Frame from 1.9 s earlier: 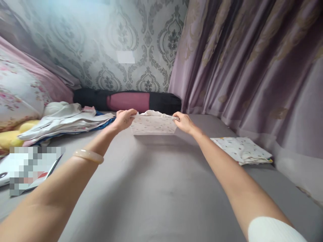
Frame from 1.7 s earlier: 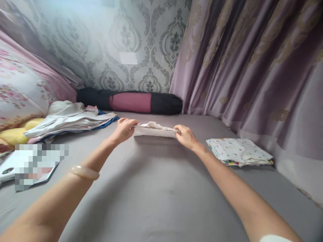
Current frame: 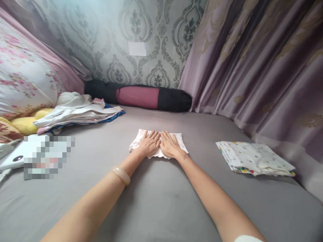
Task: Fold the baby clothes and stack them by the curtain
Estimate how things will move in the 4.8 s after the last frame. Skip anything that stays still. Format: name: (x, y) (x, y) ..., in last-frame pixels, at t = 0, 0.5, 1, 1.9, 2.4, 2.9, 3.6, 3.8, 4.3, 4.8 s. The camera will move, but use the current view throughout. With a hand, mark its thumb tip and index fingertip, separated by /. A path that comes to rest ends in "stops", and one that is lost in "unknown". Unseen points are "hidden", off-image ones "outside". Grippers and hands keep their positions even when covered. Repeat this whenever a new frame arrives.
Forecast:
left hand: (160, 141)/(161, 134) (160, 141)/(161, 135) (160, 141)/(158, 134) (156, 140)/(154, 134) (151, 140)/(152, 134) (150, 138)/(146, 132) (148, 142)/(145, 136) (145, 142)/(143, 137) (139, 140)/(141, 137) (133, 140)/(136, 134)
right hand: (162, 142)/(161, 134) (163, 142)/(161, 134) (163, 142)/(163, 134) (164, 140)/(169, 133) (170, 140)/(169, 134) (173, 139)/(177, 134) (167, 140)/(171, 134) (166, 140)/(170, 134) (153, 140)/(158, 133) (146, 139)/(150, 132)

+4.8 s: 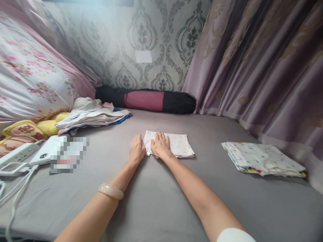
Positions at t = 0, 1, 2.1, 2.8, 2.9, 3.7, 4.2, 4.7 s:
left hand: (141, 141)/(143, 135) (136, 136)/(138, 134) (147, 143)/(150, 139) (156, 147)/(153, 139) (156, 147)/(152, 139) (155, 147)/(153, 139) (155, 142)/(154, 141) (159, 142)/(158, 137)
right hand: (153, 140)/(157, 134) (142, 137)/(146, 132) (153, 140)/(154, 134) (162, 141)/(164, 135) (162, 141)/(164, 135) (169, 142)/(171, 136) (178, 140)/(179, 135) (178, 142)/(179, 136)

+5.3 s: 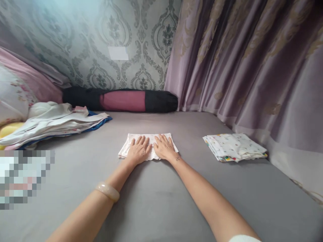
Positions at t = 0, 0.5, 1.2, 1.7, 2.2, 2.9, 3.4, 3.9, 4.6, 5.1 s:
pale pink patterned baby garment: (150, 146) (150, 146) (150, 146) (149, 146) (152, 147) (202, 138) (234, 137) (242, 139) (236, 143) (235, 144)
left hand: (151, 146)/(149, 139) (148, 146)/(146, 140) (131, 138)/(129, 137) (130, 143)/(127, 145) (133, 138)/(128, 139) (183, 128)/(179, 129) (215, 130)/(211, 132) (225, 136)/(221, 138) (221, 146)/(219, 146) (222, 151)/(216, 142)
right hand: (155, 144)/(156, 137) (156, 143)/(156, 137) (170, 134)/(169, 133) (169, 141)/(170, 143) (171, 142)/(172, 141) unknown

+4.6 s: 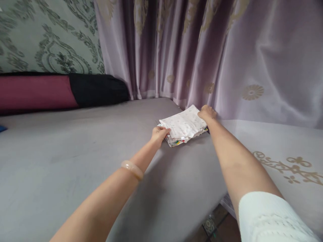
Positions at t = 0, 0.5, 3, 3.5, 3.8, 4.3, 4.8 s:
pale pink patterned baby garment: (184, 124) (181, 126) (141, 128) stops
left hand: (171, 130)/(168, 131) (172, 136)/(167, 128) outside unknown

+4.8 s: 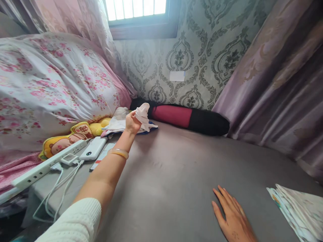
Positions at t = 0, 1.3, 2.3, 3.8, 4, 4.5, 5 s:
white long-sleeved baby shirt: (142, 117) (181, 152) (202, 158) (211, 170) (211, 155) (210, 138) (221, 158)
left hand: (137, 111)/(140, 107) (175, 138)/(179, 140) (197, 161)/(195, 156) (175, 130)/(173, 125) (180, 102)/(178, 101) (185, 101)/(183, 102) (199, 115)/(192, 110)
right hand: (214, 204)/(213, 190) (194, 164)/(190, 160) (240, 139)/(240, 139) (287, 153)/(271, 146) (292, 130)/(280, 128) (259, 116)/(253, 118) (264, 129)/(257, 131)

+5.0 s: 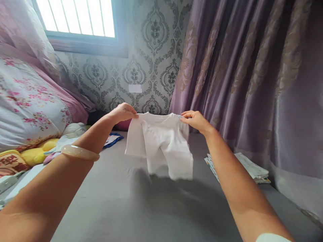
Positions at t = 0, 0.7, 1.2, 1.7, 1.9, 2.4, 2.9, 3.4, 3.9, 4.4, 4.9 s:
white long-sleeved baby shirt: (163, 143) (165, 136) (161, 136) (156, 136) (159, 137) (159, 136) (155, 140) (152, 156) (149, 195) (152, 194) (153, 196)
left hand: (144, 117)/(140, 114) (145, 115)/(143, 114) (144, 115)/(143, 113) (143, 111)/(141, 110) (142, 113)/(141, 112) (135, 111)/(136, 110) (126, 110)/(128, 107) (111, 122)/(113, 112) (122, 133)/(125, 132) (135, 150)/(136, 151) (134, 157)/(138, 155)
right hand: (178, 119)/(178, 121) (182, 118)/(180, 119) (184, 118)/(181, 118) (180, 118)/(178, 117) (179, 118)/(179, 118) (180, 111)/(177, 113) (177, 110)/(176, 110) (191, 126)/(188, 120) (177, 136)/(176, 135) (171, 152)/(170, 152) (169, 154)/(169, 155)

